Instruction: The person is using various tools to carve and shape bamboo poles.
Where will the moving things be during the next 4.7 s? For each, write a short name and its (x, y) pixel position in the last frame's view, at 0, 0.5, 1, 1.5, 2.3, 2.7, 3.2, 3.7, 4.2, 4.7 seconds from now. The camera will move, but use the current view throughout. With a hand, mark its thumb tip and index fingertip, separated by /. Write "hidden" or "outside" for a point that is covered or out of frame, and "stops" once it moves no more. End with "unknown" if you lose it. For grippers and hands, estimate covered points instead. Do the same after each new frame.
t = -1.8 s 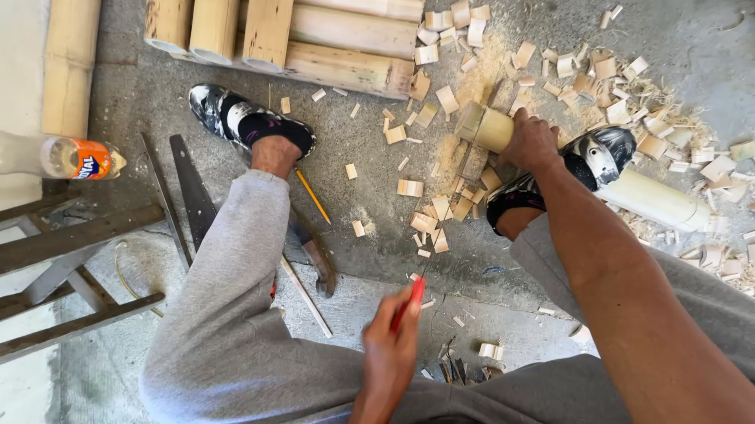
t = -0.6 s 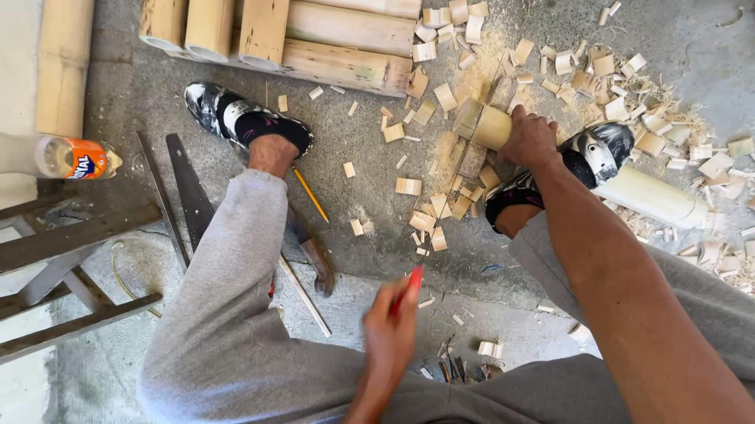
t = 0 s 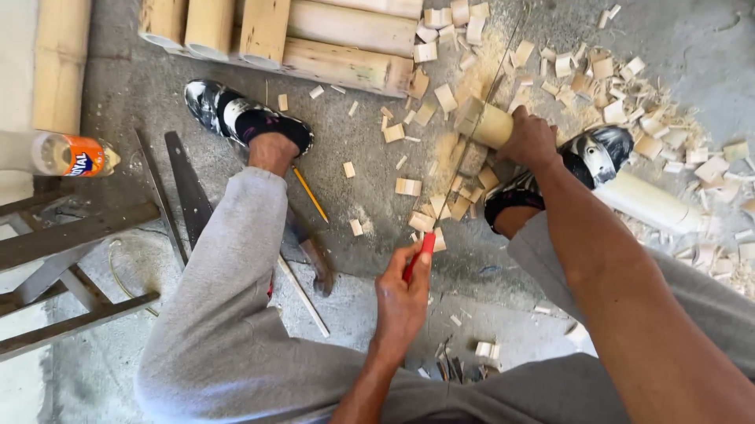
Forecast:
red-handled hand saw: (452, 188) (433, 234) (450, 204) (455, 187) (449, 210) (439, 232) (458, 177) (384, 202) (426, 205) (448, 207)
left hand: (425, 266)/(425, 256) (405, 309)/(400, 295) (424, 277)/(421, 265) (430, 256)/(428, 248) (421, 277)/(422, 265) (415, 306)/(411, 290) (434, 239)/(433, 224) (358, 293)/(353, 273) (396, 285)/(392, 266) (412, 283)/(410, 267)
right hand: (498, 157)/(518, 122) (500, 157)/(524, 120) (503, 163)/(522, 127) (500, 160)/(522, 124) (502, 158)/(524, 120) (501, 153)/(525, 119) (499, 162)/(525, 118) (499, 96)/(509, 98) (515, 153)/(526, 120) (519, 150)/(528, 119)

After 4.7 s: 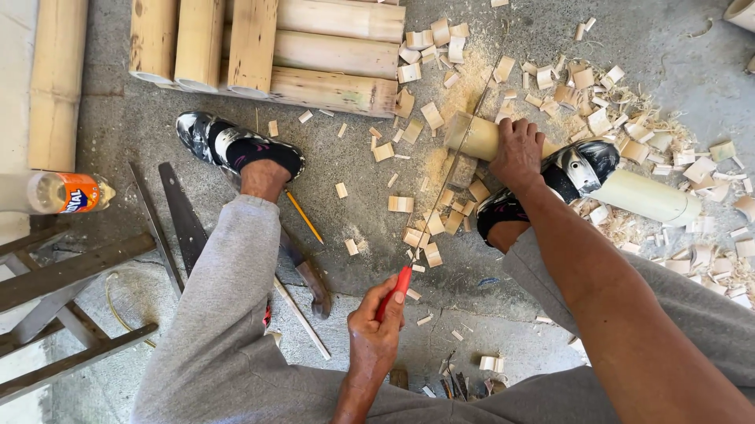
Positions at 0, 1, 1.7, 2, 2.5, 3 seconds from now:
red-handled hand saw: (429, 219) (436, 217) (443, 191) (434, 219) (442, 189) (453, 173)
left hand: (399, 296)/(397, 280) (414, 288)/(411, 274) (417, 261)/(415, 249) (410, 292)/(406, 278) (419, 257)/(418, 245) (435, 238)/(435, 228)
right hand: (499, 158)/(504, 128) (491, 164)/(503, 127) (496, 150)/(505, 120) (486, 168)/(499, 127) stops

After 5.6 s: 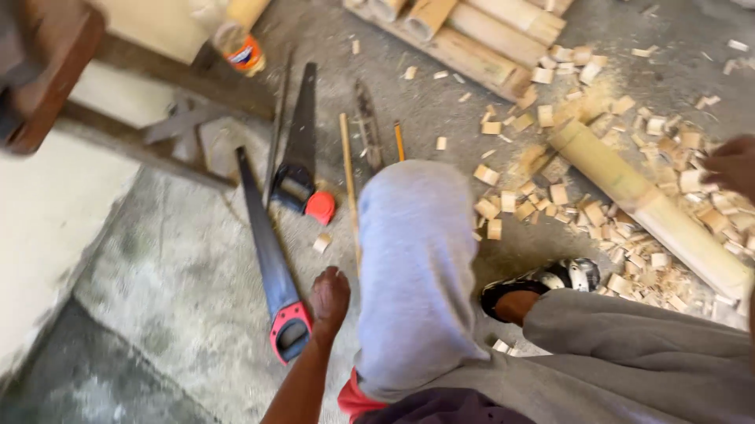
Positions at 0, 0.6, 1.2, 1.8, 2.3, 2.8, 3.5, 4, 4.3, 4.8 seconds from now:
pale bamboo pole: (646, 206) (648, 218) outside outside outside outside outside outside outside outside
wooden-handled machete: (368, 127) (369, 156) (355, 131) outside outside outside outside outside outside outside
left hand: (335, 274)/(333, 273) (371, 221)/(367, 224) (374, 210)/(368, 219) (607, 214)/(600, 175) outside/(748, 300) outside/(749, 290) outside/(715, 294) outside/(726, 288) outside/(714, 292) outside/(712, 288)
right hand: (706, 162)/(709, 159) (581, 204)/(608, 174) outside outside outside outside outside outside outside outside

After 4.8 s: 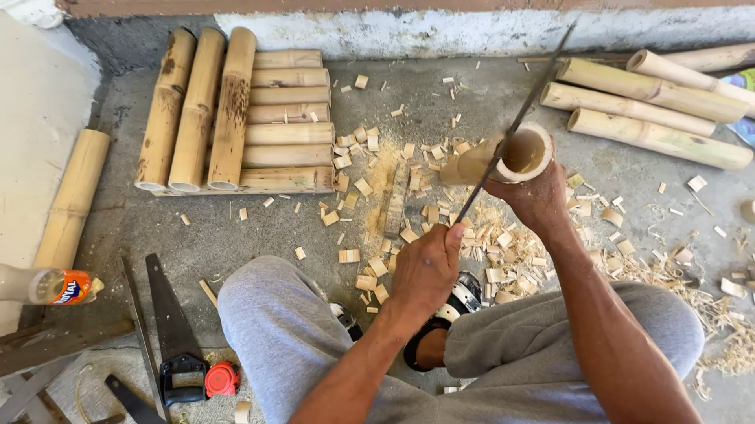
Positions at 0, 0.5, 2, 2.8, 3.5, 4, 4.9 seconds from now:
pale bamboo pole: (498, 159) (496, 160) (497, 160) (513, 159) (512, 150) (510, 155) (505, 162)
wooden-handled machete: (505, 141) (526, 132) (517, 133) (493, 168) (475, 145) (478, 160) (481, 163)
left hand: (459, 228)/(448, 252) (473, 235)/(470, 245) (464, 228)/(452, 252) (465, 227)/(480, 258) (459, 239)/(473, 266) (458, 250)/(469, 280) (464, 250)/(471, 271)
right hand: (477, 182)/(500, 151) (477, 184)/(509, 145) (612, 62)/(629, 41) (493, 185)/(516, 148) (507, 172)/(527, 143) (506, 171)/(527, 145) (491, 187)/(520, 144)

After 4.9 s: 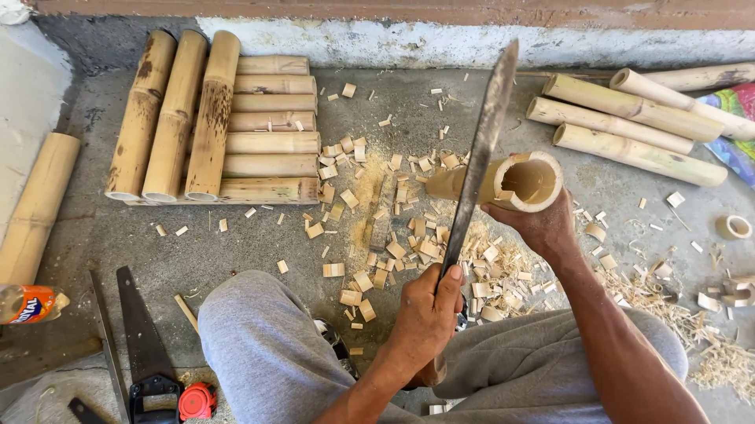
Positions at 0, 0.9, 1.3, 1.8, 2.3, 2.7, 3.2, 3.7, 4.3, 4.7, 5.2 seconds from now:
pale bamboo pole: (498, 183) (501, 184) (496, 185) (517, 165) (515, 166) (492, 170) (482, 179) (477, 189) stops
wooden-handled machete: (474, 183) (480, 212) (464, 182) (443, 197) (444, 200) (482, 167) (487, 156) (492, 157) (505, 150) (509, 140) (500, 154)
left hand: (457, 271)/(463, 292) (459, 268)/(467, 297) (448, 273)/(455, 290) (429, 283)/(430, 300) (431, 288)/(431, 293) (456, 255)/(445, 274) (451, 244)/(445, 263) (444, 247)/(444, 264) (452, 244)/(445, 263) (447, 253)/(447, 261) (450, 249)/(440, 272)
right hand: (483, 205)/(512, 163) (484, 208)/(504, 177) (485, 212)/(512, 169) (542, 176)/(561, 140) (536, 178)/(554, 144) (477, 197)/(499, 154) (458, 206)/(487, 167) (456, 216)/(477, 180) (456, 215)/(485, 170) (454, 219)/(480, 171) (468, 219)/(488, 174)

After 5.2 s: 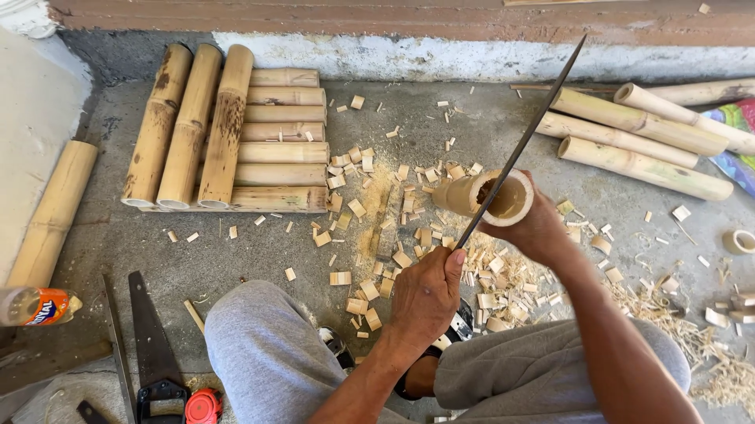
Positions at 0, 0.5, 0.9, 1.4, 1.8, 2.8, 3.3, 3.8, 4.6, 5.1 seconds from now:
pale bamboo pole: (484, 196) (487, 197) (482, 191) (501, 188) (501, 185) (500, 186) (500, 186) (508, 180) (505, 178) (502, 183)
wooden-handled machete: (511, 163) (494, 189) (484, 175) (482, 215) (474, 212) (456, 208) (456, 197) (461, 220) (499, 178) (520, 170)
left hand: (461, 256)/(450, 279) (459, 258)/(451, 278) (452, 246)/(465, 281) (451, 269)/(468, 303) (446, 273)/(463, 308) (430, 276)/(454, 306) (425, 273)/(449, 303) (426, 280)/(448, 314) (446, 268)/(448, 284) (469, 258)/(458, 280)
right hand: (478, 226)/(498, 182) (464, 97)/(446, 67) (488, 229)/(506, 170) (488, 206)/(511, 178) (489, 203)/(512, 176) (488, 207)/(508, 180) (489, 202)/(512, 175) (496, 195)/(523, 166) (494, 198)/(526, 157) (480, 203)/(521, 164)

